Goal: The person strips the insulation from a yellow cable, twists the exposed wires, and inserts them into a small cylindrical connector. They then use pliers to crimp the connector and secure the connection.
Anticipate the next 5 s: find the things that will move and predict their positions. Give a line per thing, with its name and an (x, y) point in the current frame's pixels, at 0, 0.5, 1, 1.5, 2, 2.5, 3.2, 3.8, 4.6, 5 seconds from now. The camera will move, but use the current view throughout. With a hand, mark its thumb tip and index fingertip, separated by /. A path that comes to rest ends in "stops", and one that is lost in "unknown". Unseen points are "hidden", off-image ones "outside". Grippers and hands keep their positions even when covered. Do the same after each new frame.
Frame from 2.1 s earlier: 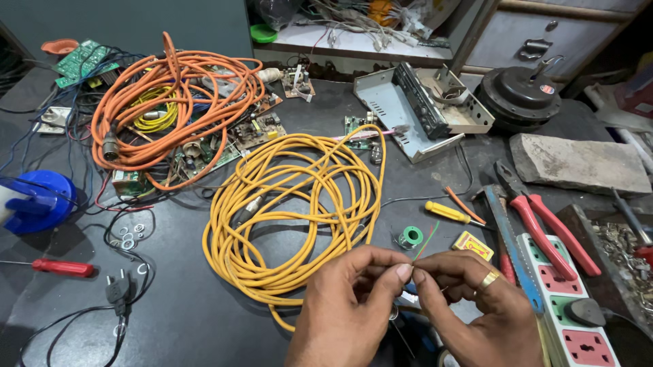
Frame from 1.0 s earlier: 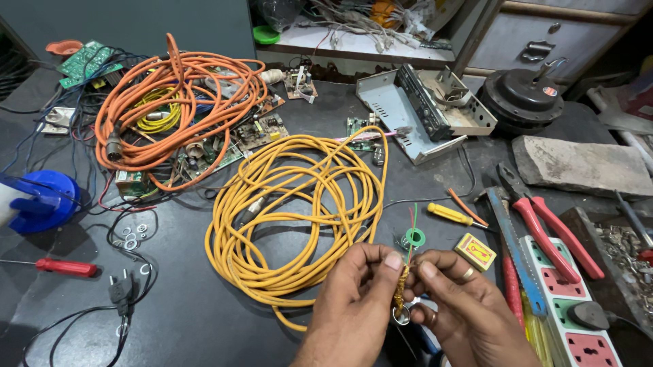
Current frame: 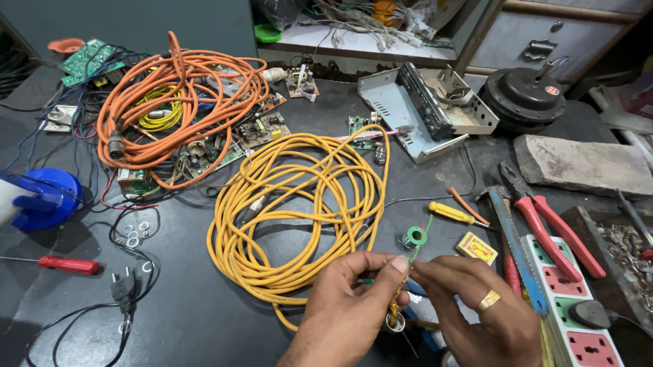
left hand: (402, 265)/(405, 272) (410, 267)/(407, 273) (406, 263)/(408, 268) (409, 266)/(410, 274) (405, 263)/(406, 271) (407, 267)/(404, 276) (402, 258)/(399, 268) (403, 256)/(411, 263) (408, 272)/(403, 230) (404, 267)/(388, 240)
right hand: (425, 279)/(424, 258) (441, 266)/(442, 292) (423, 283)/(420, 260) (430, 278)/(429, 271) (469, 266)/(444, 271) (425, 279)/(429, 276) (425, 295)/(435, 257) (464, 266)/(444, 268) (423, 279)/(421, 258) (430, 286)/(430, 266)

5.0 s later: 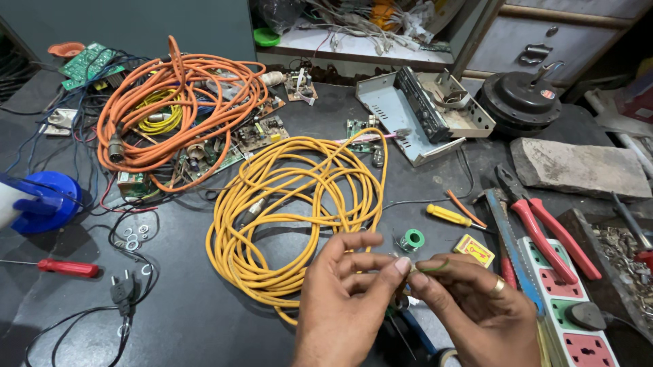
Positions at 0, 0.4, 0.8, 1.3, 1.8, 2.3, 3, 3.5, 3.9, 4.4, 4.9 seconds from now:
left hand: (398, 268)/(383, 242) (408, 279)/(408, 259) (397, 272)/(394, 253) (415, 284)/(408, 259) (400, 263)/(402, 267) (401, 263)/(406, 266) (401, 263)/(401, 264) (396, 261)/(396, 264) (409, 281)/(389, 234) (407, 282)/(382, 221) (402, 279)/(377, 219)
right hand: (424, 287)/(425, 267) (431, 272)/(436, 252) (454, 274)/(454, 234) (430, 281)/(422, 259) (445, 266)/(436, 252) (430, 276)/(420, 263) (422, 280)/(424, 255) (428, 272)/(420, 257) (431, 270)/(431, 254) (425, 282)/(423, 264) (450, 277)/(453, 258)

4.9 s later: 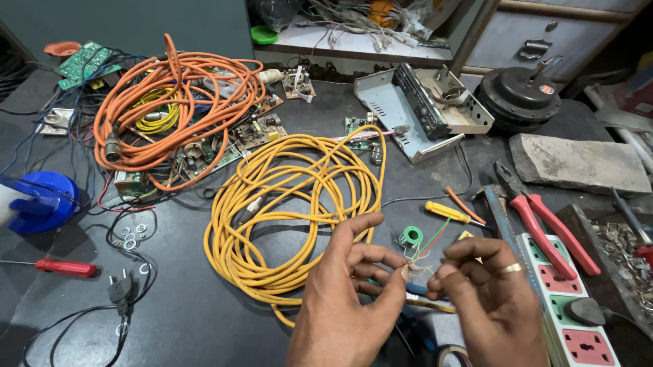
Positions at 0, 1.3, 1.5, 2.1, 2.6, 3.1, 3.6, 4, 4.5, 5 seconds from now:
left hand: (401, 275)/(376, 215) (397, 257)/(398, 254) (395, 259)/(396, 257) (401, 262)/(408, 266) (398, 262)/(410, 267) (403, 269)/(411, 275) (387, 263)/(394, 265) (393, 266)/(400, 270) (397, 265)/(392, 263) (402, 278)/(376, 233)
right hand: (449, 272)/(452, 254) (445, 260)/(435, 248) (429, 284)/(437, 243) (411, 285)/(410, 266) (424, 268)/(416, 282) (423, 272)/(418, 281) (407, 292)/(414, 249) (431, 269)/(420, 261) (410, 284)/(403, 268) (410, 281)/(408, 264)

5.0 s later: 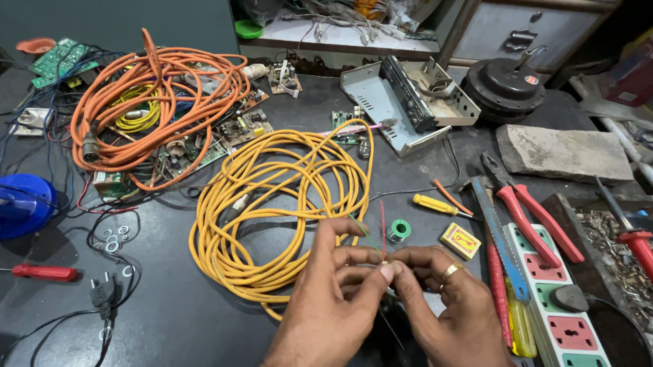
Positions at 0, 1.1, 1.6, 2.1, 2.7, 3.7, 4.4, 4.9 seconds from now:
blue-handled wire cutters: (400, 292) (400, 292) (408, 294) (402, 261) (396, 256) (396, 256) (409, 259) (421, 257)
green solder spool: (399, 230) (399, 230) (399, 230) (399, 230) (399, 230) (399, 230) (404, 228) (414, 220)
left hand: (387, 273)/(361, 229) (348, 263)/(356, 246) (349, 260)/(355, 244) (351, 263)/(356, 241) (368, 279)/(380, 260) (361, 260)/(364, 252) (362, 249)/(349, 239) (364, 271)/(366, 239)
right hand: (396, 276)/(394, 259) (474, 239)/(471, 229) (425, 299)/(427, 275) (427, 285)/(426, 269) (385, 288)/(381, 261) (409, 258)/(401, 258) (410, 291)/(402, 261) (407, 283)/(408, 254)

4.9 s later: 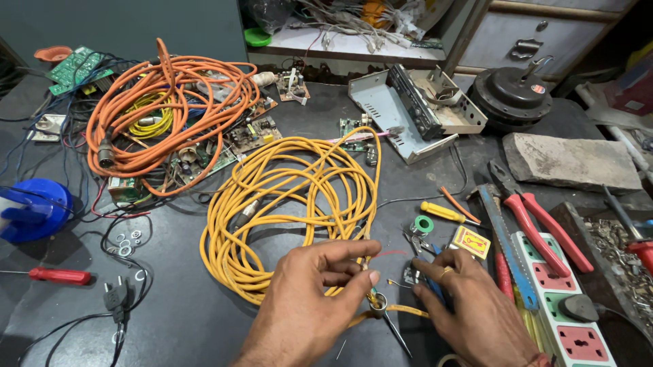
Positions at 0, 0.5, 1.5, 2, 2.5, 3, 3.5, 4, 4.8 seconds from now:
razor blade: (410, 276) (410, 282) (408, 259) (430, 260) (409, 274) (392, 277) (412, 254) (406, 262) (397, 274)
left hand: (373, 277)/(374, 245) (382, 288)/(385, 253) (378, 286)/(380, 254) (372, 277)/(371, 248) (362, 275)/(366, 243) (380, 289)/(391, 257) (394, 279)/(389, 259) (357, 278)/(345, 274) (372, 283)/(369, 289)
right hand: (414, 289)/(414, 260) (409, 292)/(416, 271) (425, 274)/(413, 258) (442, 267)/(436, 260) (417, 275)/(409, 272) (402, 286)/(389, 289) (420, 270)/(404, 264) (382, 297)/(371, 289) (383, 299)/(379, 281)

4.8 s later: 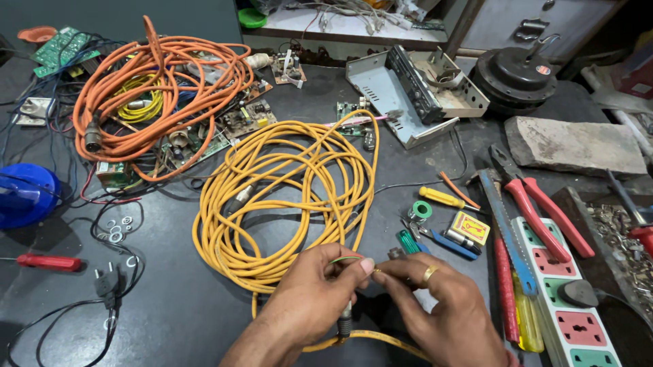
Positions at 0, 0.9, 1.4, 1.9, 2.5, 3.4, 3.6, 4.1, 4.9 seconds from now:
razor blade: (397, 255) (397, 255) (397, 255) (431, 250) (391, 271) (381, 277) (377, 276) (375, 278) (370, 286)
left hand: (371, 266)/(369, 272) (383, 287)/(380, 273) (374, 282)/(375, 271) (367, 276)/(365, 271) (367, 280)/(360, 272) stops
right hand: (382, 282)/(379, 264) (391, 290)/(382, 271) (389, 287)/(388, 276) (429, 265)/(427, 243) (399, 287)/(402, 275) (391, 286)/(391, 273) (386, 291)/(387, 274) (382, 294)/(385, 278) (376, 301)/(382, 280)

